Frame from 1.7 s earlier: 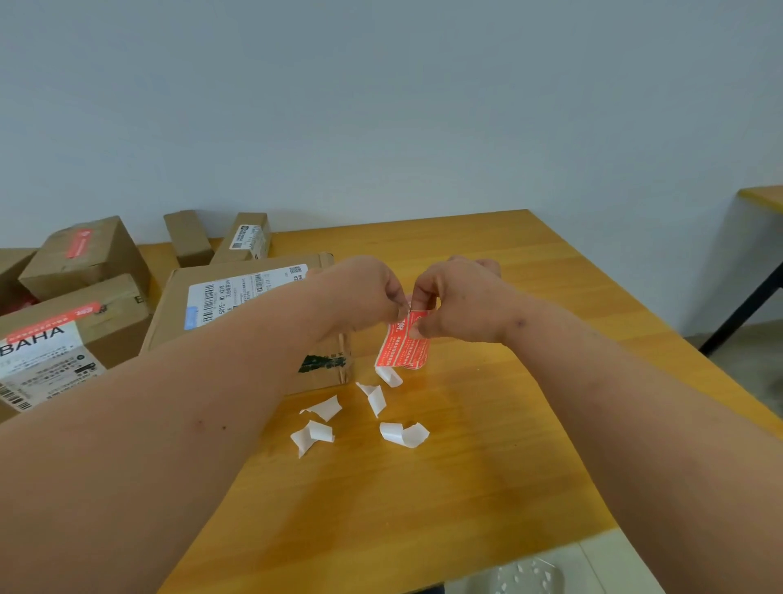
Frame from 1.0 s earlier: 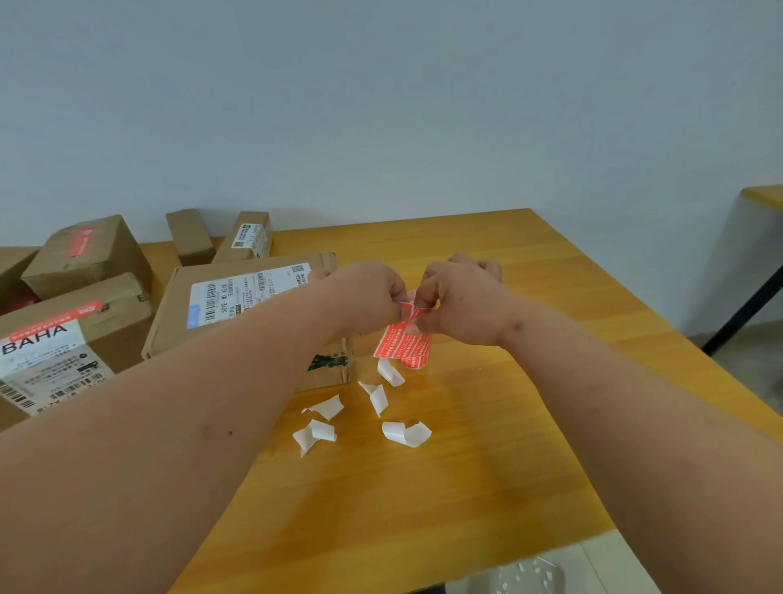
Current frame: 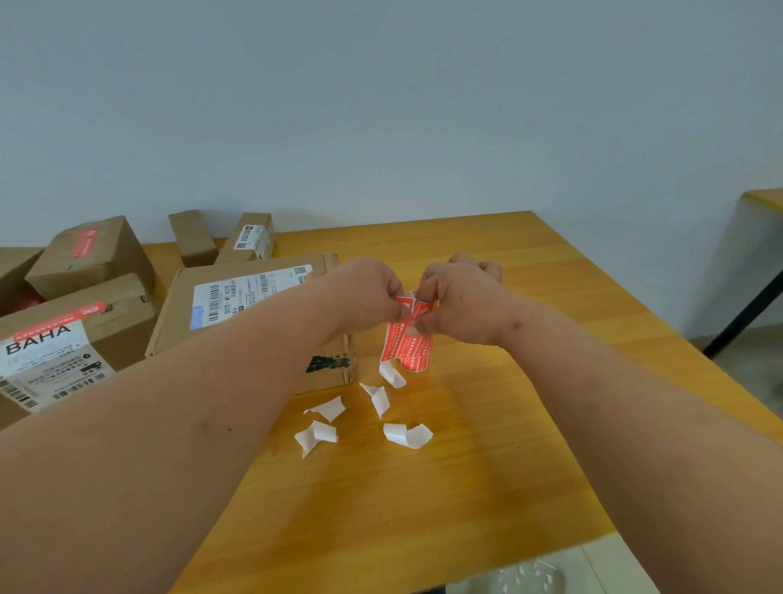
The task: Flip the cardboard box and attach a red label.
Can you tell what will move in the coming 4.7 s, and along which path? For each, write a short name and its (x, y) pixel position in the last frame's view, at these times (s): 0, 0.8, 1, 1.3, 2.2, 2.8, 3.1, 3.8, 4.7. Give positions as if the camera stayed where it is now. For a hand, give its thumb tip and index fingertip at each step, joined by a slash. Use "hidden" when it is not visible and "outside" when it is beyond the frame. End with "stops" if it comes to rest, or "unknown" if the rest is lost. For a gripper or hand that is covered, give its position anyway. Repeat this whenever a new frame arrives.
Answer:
red label sticker: (395, 331) (401, 322) (400, 319) (399, 317) (401, 318) (404, 310) (401, 310) (402, 304) (390, 294)
left hand: (414, 307)/(402, 317) (418, 317)/(399, 327) (414, 314)/(401, 320) (419, 308)/(402, 315) (412, 311)/(393, 325) (414, 304)/(395, 317) (408, 313)/(390, 321) (408, 321)/(400, 320) (385, 298)/(376, 308)

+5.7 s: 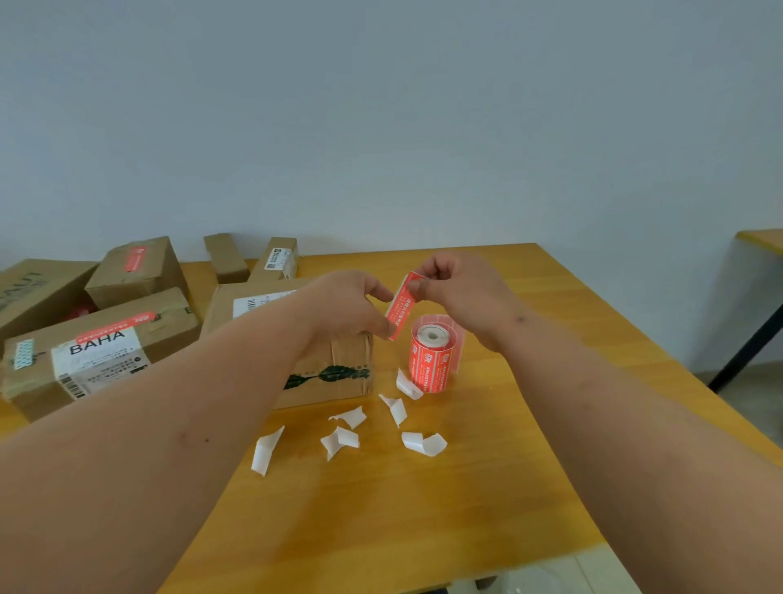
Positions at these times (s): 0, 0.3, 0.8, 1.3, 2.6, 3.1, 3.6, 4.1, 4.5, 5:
red label sticker: (403, 305) (381, 295) (336, 293) (320, 277) (317, 278) (319, 283) (302, 314) (273, 276) (269, 301) (289, 290)
white label backing strip: hidden hidden hidden hidden hidden hidden (228, 337) (298, 347) (328, 435) (305, 439)
left hand: (399, 334)/(399, 305) (367, 330)/(371, 314) (309, 312)/(315, 307) (314, 274)/(325, 271) (309, 280)/(320, 274) (312, 284)/(325, 282) (315, 282)/(313, 289) (251, 269)/(262, 278) (233, 275)/(243, 284) (262, 262)/(264, 273)
right hand: (408, 283)/(409, 285) (395, 275)/(397, 274) (358, 278)/(349, 278) (325, 278)/(317, 255) (317, 284)/(332, 265) (324, 290)/(336, 267) (320, 291)/(335, 265) (367, 334)/(360, 319) (382, 370)/(367, 381) (295, 265)/(299, 295)

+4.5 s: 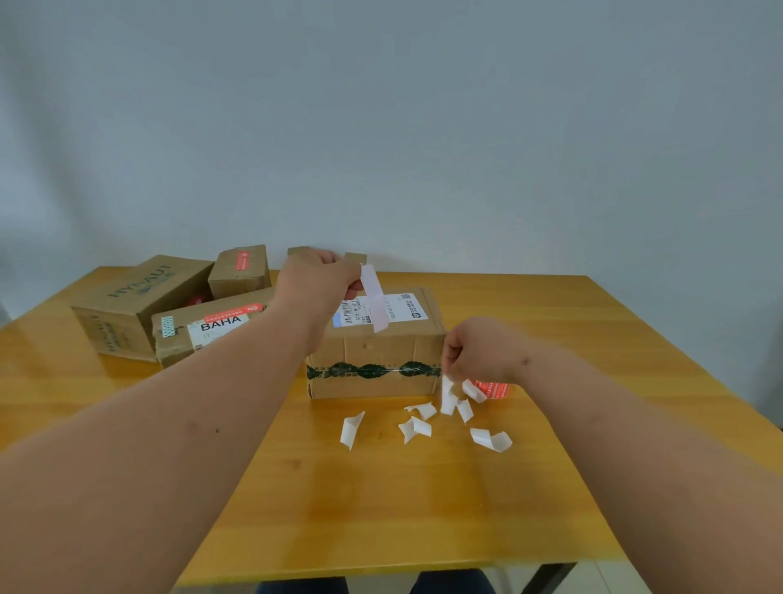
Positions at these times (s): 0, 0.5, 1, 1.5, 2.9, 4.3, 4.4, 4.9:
cardboard box with dark green tape: (374, 345) (374, 345) (374, 345) (374, 345) (374, 329) (386, 351) stops
red label sticker: (374, 298) (391, 290) (398, 276) (400, 287) (410, 279) (388, 301) (387, 304) (392, 293)
white label backing strip: (448, 394) (428, 392) stops
left hand: (349, 274)/(357, 281) (373, 265)/(372, 275) (398, 273)/(398, 266) (376, 267)/(363, 258) (318, 315)/(316, 295) (341, 296)/(368, 268) (337, 295)/(365, 272) (337, 297)/(360, 271)
right hand: (460, 367)/(446, 375) (399, 269)/(396, 296) (405, 280)/(394, 276) (403, 294)/(398, 279) (419, 288)/(423, 288) (400, 295)/(415, 284) (399, 297)/(411, 288) (403, 289)/(403, 292)

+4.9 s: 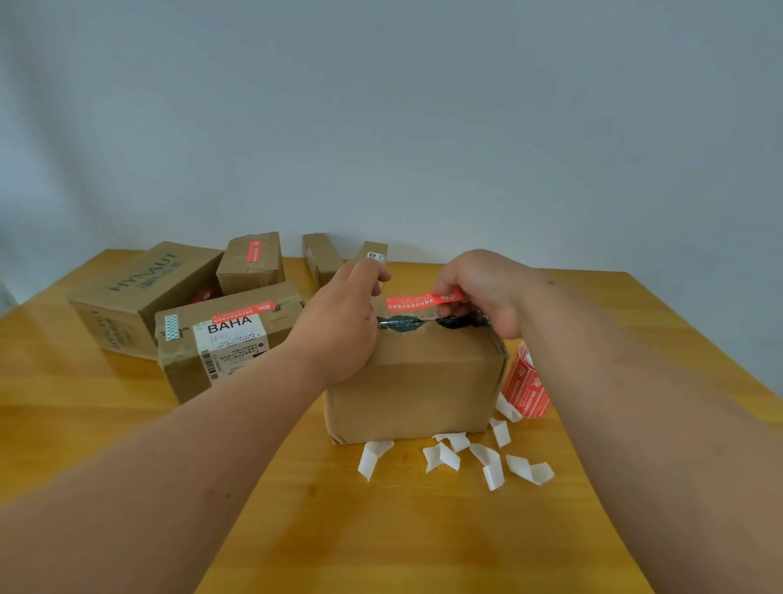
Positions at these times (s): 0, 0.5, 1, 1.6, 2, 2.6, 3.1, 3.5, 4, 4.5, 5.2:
cardboard box with dark green tape: (415, 369) (415, 370) (416, 372) (415, 371) (413, 372) (412, 374) (410, 373) (411, 370) (405, 335) (419, 347) (402, 358)
red label sticker: (423, 300) (417, 314) (423, 317) (425, 322) (410, 322) (420, 324) (416, 322) (416, 320) (406, 271) hidden hidden
left hand: (360, 303)/(387, 272) (372, 301)/(401, 298) (409, 319)/(422, 308) (411, 325)/(418, 309) (398, 324)/(412, 311) (408, 318)/(384, 312) (373, 301)/(376, 290) (362, 308)/(372, 290) (346, 301)/(328, 279) (339, 281)/(331, 304) (381, 279)/(355, 287)
right hand: (436, 295)/(437, 300) (435, 305)/(433, 307) (439, 310)/(441, 306) (461, 310)/(475, 302) (411, 310)/(449, 274) (432, 313)/(446, 285) (451, 303)/(444, 291) (469, 309)/(446, 288) (463, 287)/(470, 263) (476, 269)/(469, 279) (438, 284)/(461, 302)

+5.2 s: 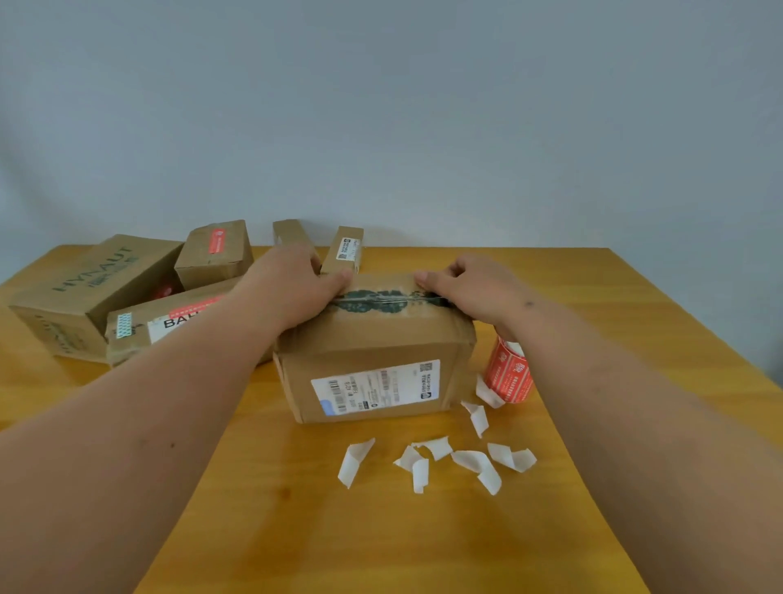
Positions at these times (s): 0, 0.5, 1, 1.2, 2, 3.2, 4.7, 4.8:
cardboard box with dark green tape: (377, 349) (410, 357) (428, 326) stops
roll of red labels: (510, 370) (510, 370) (518, 365) (522, 368) (531, 378) (518, 390) (525, 381) (525, 380)
left hand: (351, 266)/(324, 276) (414, 261)/(417, 234) (505, 289)/(509, 272) (503, 287)/(508, 275) (547, 375)/(515, 358) (510, 344)/(514, 345) (517, 321)/(508, 336) (519, 322)/(508, 340)
right hand: (412, 270)/(438, 287) (538, 302)/(506, 291) (550, 337)/(540, 319) (576, 335)/(557, 323) (552, 370)/(539, 370) (520, 357)/(529, 357) (527, 347)/(535, 352) (526, 348)/(538, 351)

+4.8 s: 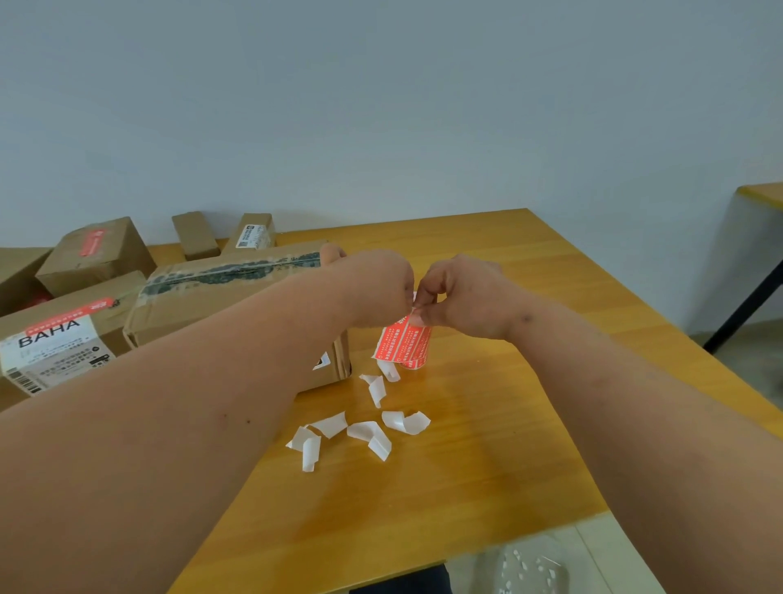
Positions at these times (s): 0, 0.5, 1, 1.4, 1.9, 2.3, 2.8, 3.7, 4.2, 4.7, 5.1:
left hand: (400, 288)/(392, 308) (402, 298)/(406, 306) (403, 298)/(405, 303) (409, 298)/(408, 303) (414, 303)/(404, 305) (410, 297)/(407, 299) (415, 296)/(410, 288) (404, 299)/(397, 303) (409, 312)/(390, 307) (407, 305)/(396, 304) (408, 306)/(384, 304)

